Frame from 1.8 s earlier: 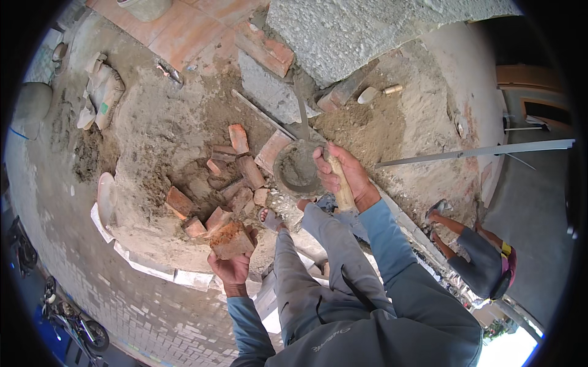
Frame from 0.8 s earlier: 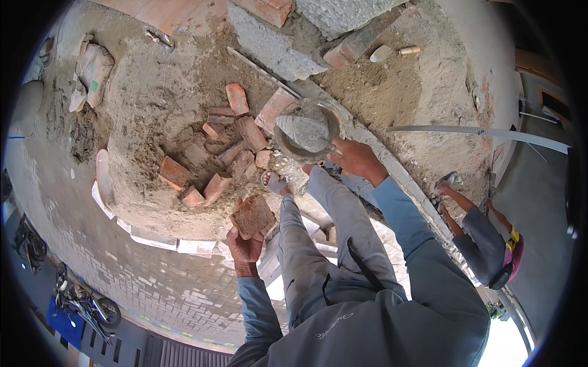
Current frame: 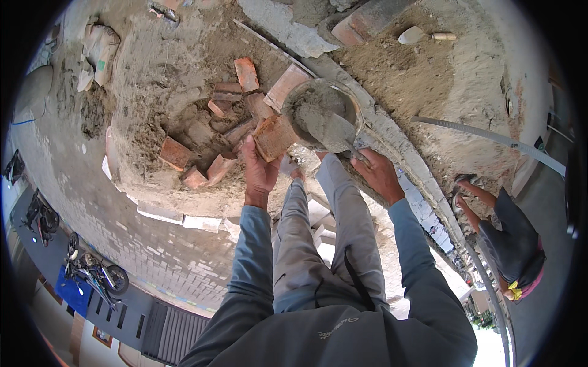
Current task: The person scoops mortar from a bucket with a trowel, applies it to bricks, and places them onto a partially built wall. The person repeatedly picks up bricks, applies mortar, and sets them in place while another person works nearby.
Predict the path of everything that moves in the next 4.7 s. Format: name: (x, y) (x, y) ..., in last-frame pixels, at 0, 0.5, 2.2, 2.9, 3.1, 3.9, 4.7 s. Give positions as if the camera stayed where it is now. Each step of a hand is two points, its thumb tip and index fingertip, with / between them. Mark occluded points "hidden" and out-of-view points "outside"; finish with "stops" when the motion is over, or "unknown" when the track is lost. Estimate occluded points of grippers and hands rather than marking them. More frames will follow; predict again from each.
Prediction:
steel trowel with wooden handle: (338, 136) (345, 131) (341, 134) (335, 159) (352, 142) (368, 174) (399, 140)
orange half brick: (275, 137) (303, 129) (287, 137) (299, 124) (295, 125) (278, 34) outside
left hand: (245, 136)/(265, 123) (269, 120)/(298, 110) (264, 132)/(278, 121) (274, 120)/(291, 110) (267, 121)/(283, 110) (241, 33)/(265, 25) outside
right hand: (353, 162)/(360, 156) (382, 162)/(387, 150) (359, 164)/(366, 155) (362, 190)/(360, 193) (376, 177)/(382, 169) (377, 196)/(381, 200) (406, 190)/(408, 185)

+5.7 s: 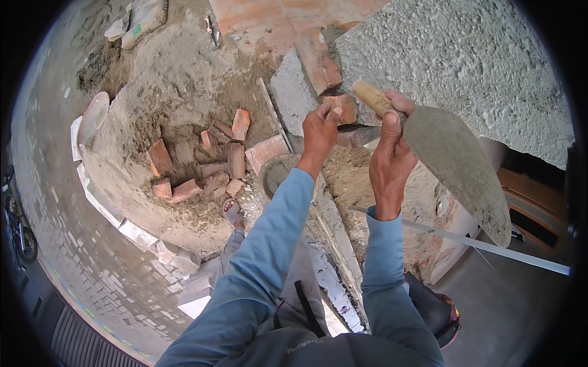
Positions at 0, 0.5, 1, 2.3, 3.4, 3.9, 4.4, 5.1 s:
steel trowel with wooden handle: (441, 156) (414, 140) (423, 125) (232, 124) (329, 156) (355, 127) (304, 183) (316, 192)
left hand: (338, 109)/(335, 107) (341, 110)/(336, 107) (331, 107)/(334, 113) (185, 281)/(183, 273) (204, 284)/(202, 278) (200, 280)/(198, 274) (246, 286)/(229, 263) (245, 181)/(248, 177)
right hand: (390, 113)/(388, 99) (370, 118)/(374, 107) (374, 121)/(377, 110) (267, 154)/(271, 143) (334, 182)/(343, 179) (372, 143)/(363, 158) (309, 201)/(315, 197) (330, 215)/(336, 209)

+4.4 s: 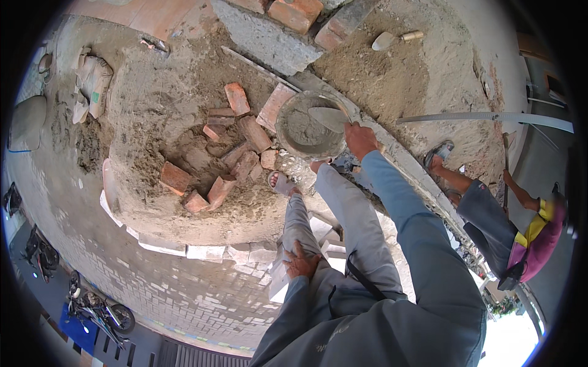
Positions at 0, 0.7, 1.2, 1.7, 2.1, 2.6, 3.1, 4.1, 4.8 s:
steel trowel with wooden handle: (331, 119) (340, 123) (382, 8) (412, 60) (358, 61) (347, 30) (306, 2) (339, 124) (310, 129)
left hand: (321, 257)/(295, 241) (253, 153)/(260, 146) (268, 46)/(300, 40) (263, 37)/(284, 34) (247, 56)/(279, 41) (250, 211)/(258, 211) (269, 260)/(273, 259) (326, 261)/(292, 253) (269, 263)/(264, 258)
right hand: (347, 136)/(351, 128) (371, 142)/(375, 131) (433, 45)/(439, 37) (441, 106)/(446, 101) (412, 89)/(411, 103) (399, 53)/(406, 74) outside/(348, 22) (359, 139)/(365, 131) (339, 155)/(344, 142)

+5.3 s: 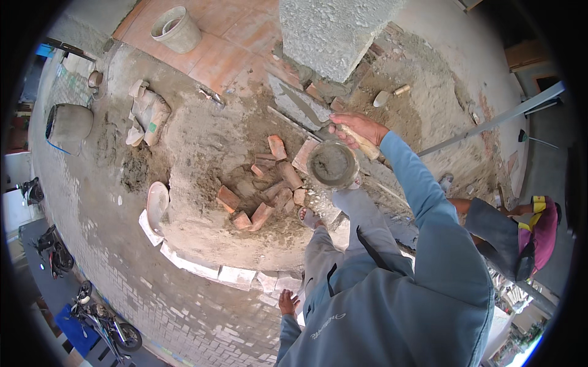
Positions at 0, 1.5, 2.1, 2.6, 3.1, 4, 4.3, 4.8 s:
steel trowel with wooden handle: (311, 113) (335, 89) (318, 94) (370, 104) (353, 153) (343, 182) (342, 180) (344, 170)
dusty gray-brown brick piece: (282, 196) (282, 196) (282, 196) (282, 196) (282, 196) (282, 196) (282, 196) (294, 207)
left hand: (288, 291)/(286, 289) (286, 292)/(287, 290) (291, 295)/(292, 293) (311, 301)/(311, 299) (287, 263)/(284, 260) (293, 213)/(284, 217) (292, 211)/(286, 217) (287, 208)/(288, 210)
right hand: (331, 117)/(335, 131) (350, 103)/(352, 111) (331, 107)/(338, 105) (382, 117)/(390, 112) (369, 166)/(373, 158) (346, 200)/(347, 203) (346, 197)/(346, 200) (346, 194)/(349, 188)

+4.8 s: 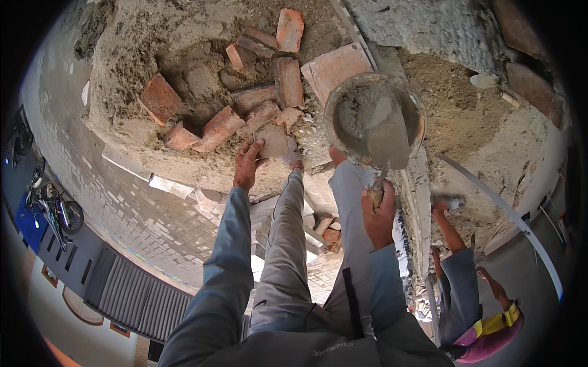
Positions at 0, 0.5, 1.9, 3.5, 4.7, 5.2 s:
steel trowel with wooden handle: (388, 147) (417, 165) (439, 147) (377, 180) (357, 157) (357, 157)
dusty gray-brown brick piece: (271, 142) (320, 187) (504, 237) (260, 83) stops
square orange brick piece: (241, 57) (241, 57) (241, 57) (241, 57) (229, 145) (275, 322)
left hand: (258, 142)/(260, 142) (316, 185)/(297, 183) (544, 240)/(527, 198) (237, 80)/(227, 82) (233, 173)/(234, 130) (191, 297)/(272, 246)
right hand: (367, 190)/(377, 181) (386, 200)/(391, 186) (414, 209)/(412, 188) (363, 238)/(368, 231) (384, 209)/(384, 197) (376, 223)/(374, 213)

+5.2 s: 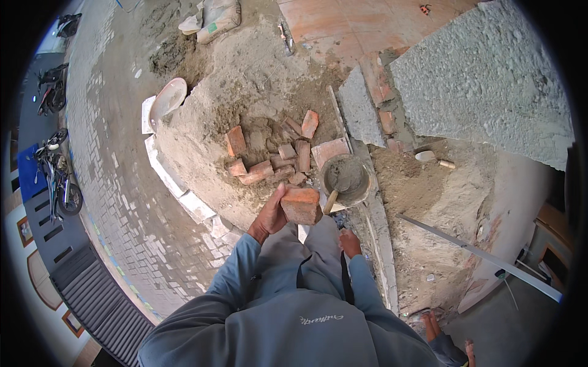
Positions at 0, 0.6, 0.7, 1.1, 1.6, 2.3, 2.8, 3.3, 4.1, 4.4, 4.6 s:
square orange brick piece: (301, 206) (322, 103) (326, 82) (287, 51) (276, 29) (282, 33) (286, 87) (266, 124) (246, 123) (248, 121) (252, 116)
hammer with black and orange handle: (285, 39) (285, 39) (285, 39) (285, 39) (285, 39) (287, 67) (329, 166) (362, 181) (291, 163) (281, 145) (291, 150)
left hand: (283, 185)/(303, 187) (307, 93)/(333, 104) (311, 78)/(333, 89) (273, 58)/(292, 62) (261, 40)/(279, 47) (264, 45)/(285, 43) (270, 86)/(293, 83) (233, 111)/(279, 96) (212, 121)/(235, 90) (216, 124)/(232, 94) (218, 122)/(237, 96)
right hand: (342, 235)/(341, 231) (325, 161)/(323, 158) (325, 145)/(324, 143) (300, 76)/(300, 80) (280, 57)/(290, 55) (286, 60)/(290, 55) (324, 165)/(329, 161) (361, 202)/(362, 205) (299, 192)/(310, 182) (289, 174)/(304, 170) (289, 189)/(304, 185)

